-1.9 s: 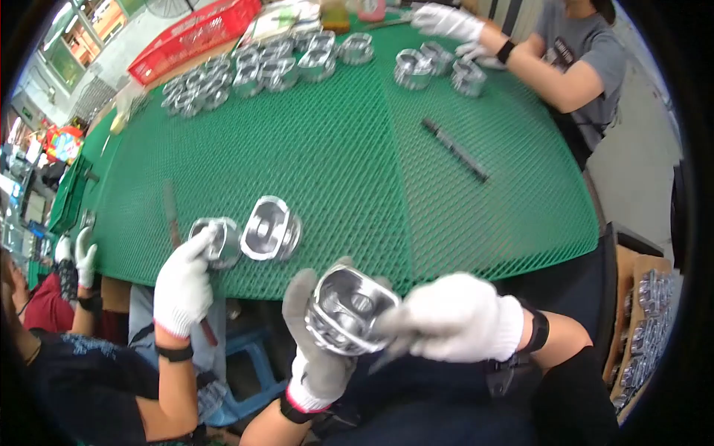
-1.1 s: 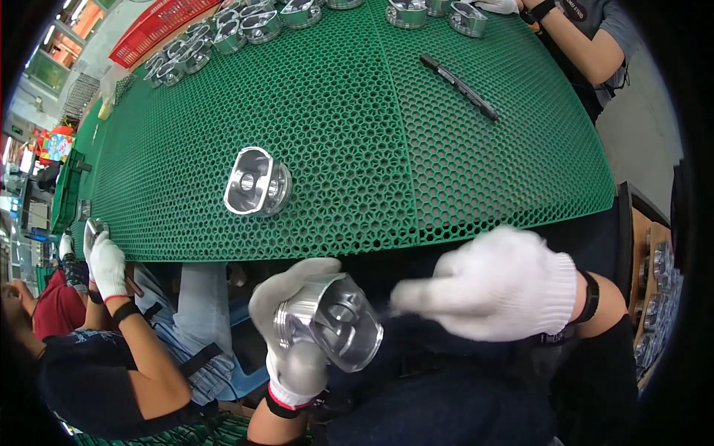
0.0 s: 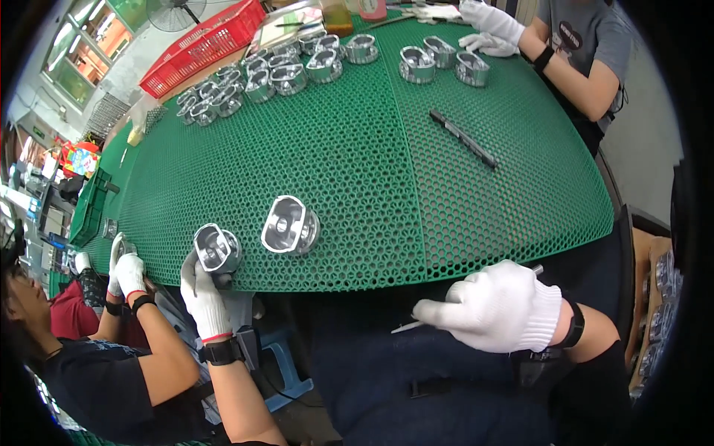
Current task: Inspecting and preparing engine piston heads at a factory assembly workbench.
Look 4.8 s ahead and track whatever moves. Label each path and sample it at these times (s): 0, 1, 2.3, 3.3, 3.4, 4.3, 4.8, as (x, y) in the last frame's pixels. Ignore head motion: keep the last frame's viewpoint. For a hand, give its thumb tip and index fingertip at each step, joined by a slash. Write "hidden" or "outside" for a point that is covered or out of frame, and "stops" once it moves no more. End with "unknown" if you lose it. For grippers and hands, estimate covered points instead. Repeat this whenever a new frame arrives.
thin metal deburring tool: (411, 326) hidden (399, 363) (427, 248) (424, 244) (421, 260) (421, 276)
silver aluminium piston: (218, 249) (192, 236) (192, 236) hidden hidden hidden hidden
silver aluminium piston: (416, 65) (415, 76) (342, 342) (323, 315) (318, 313) (307, 309) (309, 320)
left hand: (200, 260)/(199, 248) (296, 307)/(283, 293) (344, 397)/(305, 320) (273, 311)/(359, 288) (269, 311)/(358, 287) (306, 360)/(295, 279) (382, 382)/(265, 307)
right hand: (448, 321)/(427, 309) (423, 85)/(428, 83) (437, 356)/(413, 352) (446, 261)/(435, 264) (449, 261)/(436, 265) (438, 277)/(425, 280) (438, 291)/(424, 294)

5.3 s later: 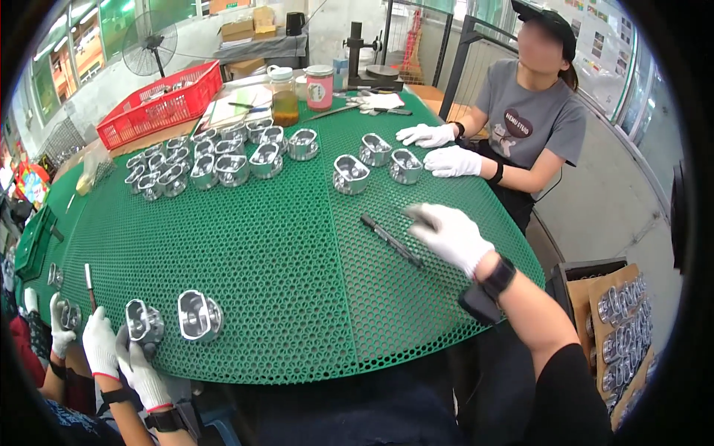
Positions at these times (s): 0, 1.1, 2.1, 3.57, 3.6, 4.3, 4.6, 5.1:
thin metal deburring tool: (422, 221) (342, 404) (319, 405) (362, 362) (361, 359) (425, 330) (391, 160) (356, 143)
silver aluminium piston: (144, 321) (162, 336) hidden hidden hidden hidden hidden hidden
silver aluminium piston: (405, 166) (286, 429) (310, 441) (141, 323) (141, 323) (141, 323) hidden hidden
left hand: (132, 340)/(127, 326) outside/(246, 386) (259, 415)/(328, 399) (184, 346)/(165, 331) (210, 344)/(191, 327) (207, 384)/(192, 337) (276, 414)/(262, 380) (109, 314)/(104, 297)
right hand: (414, 229)/(409, 214) (376, 409)/(349, 389) (367, 389)/(344, 383) (379, 370)/(362, 357) (381, 367)/(364, 354) (440, 348)/(415, 324) (400, 177)/(393, 167) (362, 154)/(366, 154)

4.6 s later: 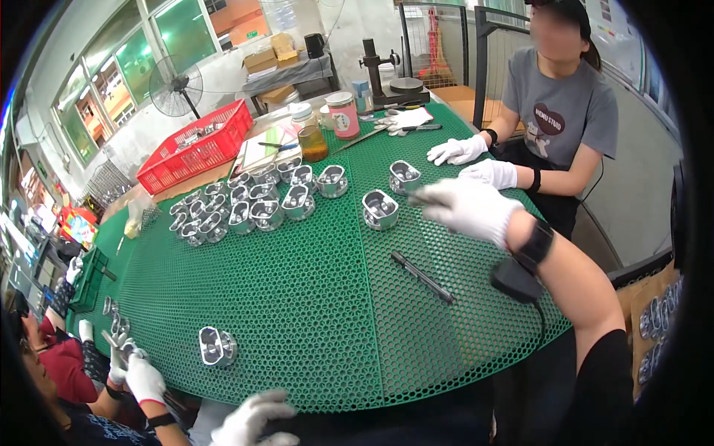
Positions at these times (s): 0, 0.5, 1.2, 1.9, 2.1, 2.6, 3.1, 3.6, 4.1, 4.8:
thin metal deburring tool: (415, 196) (388, 171) (339, 181) (322, 328) (337, 370) (352, 416) outside outside (332, 436) (386, 381)
silver aluminium piston: (405, 177) (408, 183) (389, 219) (352, 285) (365, 325) (362, 340) stops
silver aluminium piston: (379, 210) (379, 210) (339, 207) (334, 344) (350, 385) (330, 423) outside outside outside (248, 392)
silver aluminium piston: (331, 181) (331, 181) (329, 180) (305, 307) (317, 350) stops
left hand: (298, 442)/(289, 414) (161, 350)/(157, 335) (239, 425)/(240, 417) outside/(293, 437) outside/(310, 429) (290, 439)/(290, 402) outside/(284, 436) outside/(299, 435) (267, 438)/(343, 430) (224, 391)/(253, 372)
right hand: (425, 215)/(419, 203) (395, 182)/(400, 180) (351, 189)/(348, 183) (347, 318)/(339, 315) (361, 359)/(353, 353) outside/(355, 432) outside outside (374, 430)/(353, 423) (400, 389)/(385, 376)

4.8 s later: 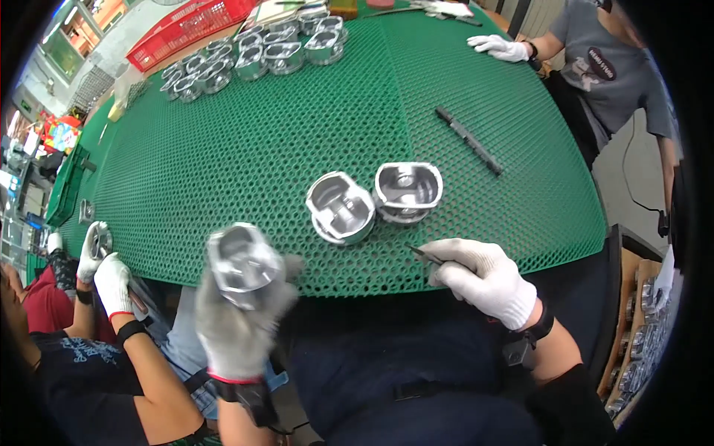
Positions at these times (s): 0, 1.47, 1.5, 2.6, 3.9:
thin metal deburring tool: (427, 256) (383, 330) (381, 328) (364, 254) (401, 203)
silver aluminium piston: (407, 192) (347, 367) (346, 368) (223, 221) (223, 221)
silver aluminium piston: (244, 265) (186, 223) (186, 223) (186, 223) hidden
silver aluminium piston: (341, 209) (341, 209) (341, 209) (341, 226) (290, 335)
left hand: (212, 264)/(253, 235) (308, 373)/(335, 309) (307, 369)/(341, 312) (258, 298)/(234, 256) (293, 380)/(253, 285)
right hand: (445, 268)/(426, 251) (436, 322)/(411, 313) (435, 319)/(411, 311) (363, 266)/(363, 248) (433, 219)/(408, 199)

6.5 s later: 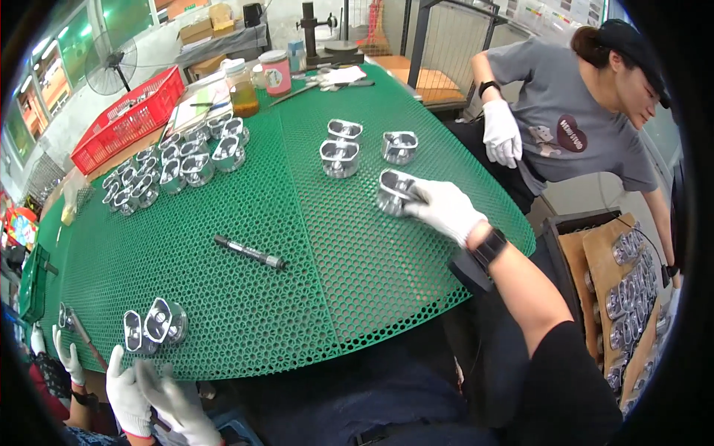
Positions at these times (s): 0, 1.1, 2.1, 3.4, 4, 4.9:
thin metal deburring tool: hidden (312, 384) hidden hidden hidden (275, 380)
silver aluminium piston: (397, 192) (291, 416) (282, 405) (294, 369) (197, 327) (169, 305)
silver aluminium piston: hidden hidden (386, 185) (386, 185) (386, 185) (251, 370)
silver aluminium piston: hidden hidden (422, 184) (422, 184) (422, 184) (263, 321)
left hand: (162, 374)/(141, 359) (265, 411)/(286, 378) (347, 435)/(233, 371) (335, 395)/(254, 337) (221, 350)/(166, 303) (231, 400)/(207, 346)
right hand: (414, 210)/(418, 201) (358, 370)/(333, 366) (464, 382)/(461, 381) (450, 379)/(449, 379) (426, 241)/(415, 213) (290, 373)/(253, 365)

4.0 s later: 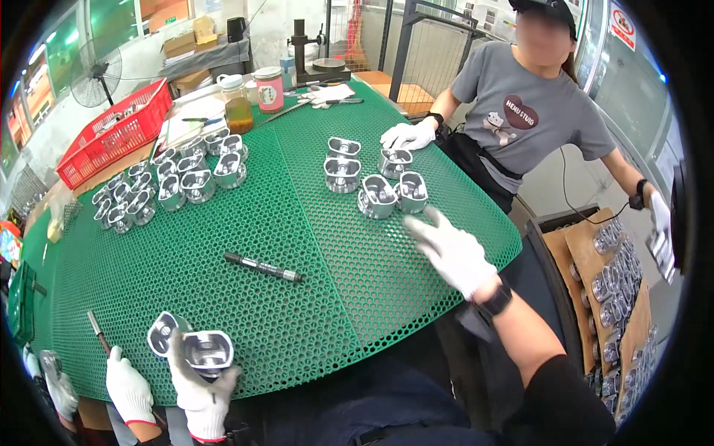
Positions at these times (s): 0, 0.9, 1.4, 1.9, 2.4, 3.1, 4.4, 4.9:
thin metal deburring tool: hidden (304, 394) (276, 337) (353, 407) (329, 407) (386, 347) (322, 408) hidden
silver aluminium piston: (207, 353) (174, 334) stops
silver aluminium piston: (377, 196) (273, 390) (235, 428) (270, 416) (286, 416) (292, 420) (143, 359) (143, 359)
silver aluminium piston: (411, 192) (282, 339) (254, 313) (252, 314) (252, 314) (252, 314) (277, 403) (275, 418)
left hand: (232, 374)/(170, 332) (266, 422)/(222, 372) (186, 442)/(237, 395) (251, 432)/(237, 372) (277, 436)/(243, 385) (237, 425)/(278, 380) (295, 437)/(227, 382) (205, 412)/(262, 380)
right hand: (422, 248)/(409, 223) (316, 385)/(282, 384) (292, 348)/(263, 330) (384, 388)/(350, 385) (366, 391)/(344, 392) (397, 357)/(372, 347) (322, 409)/(301, 397) (368, 370)/(340, 361)

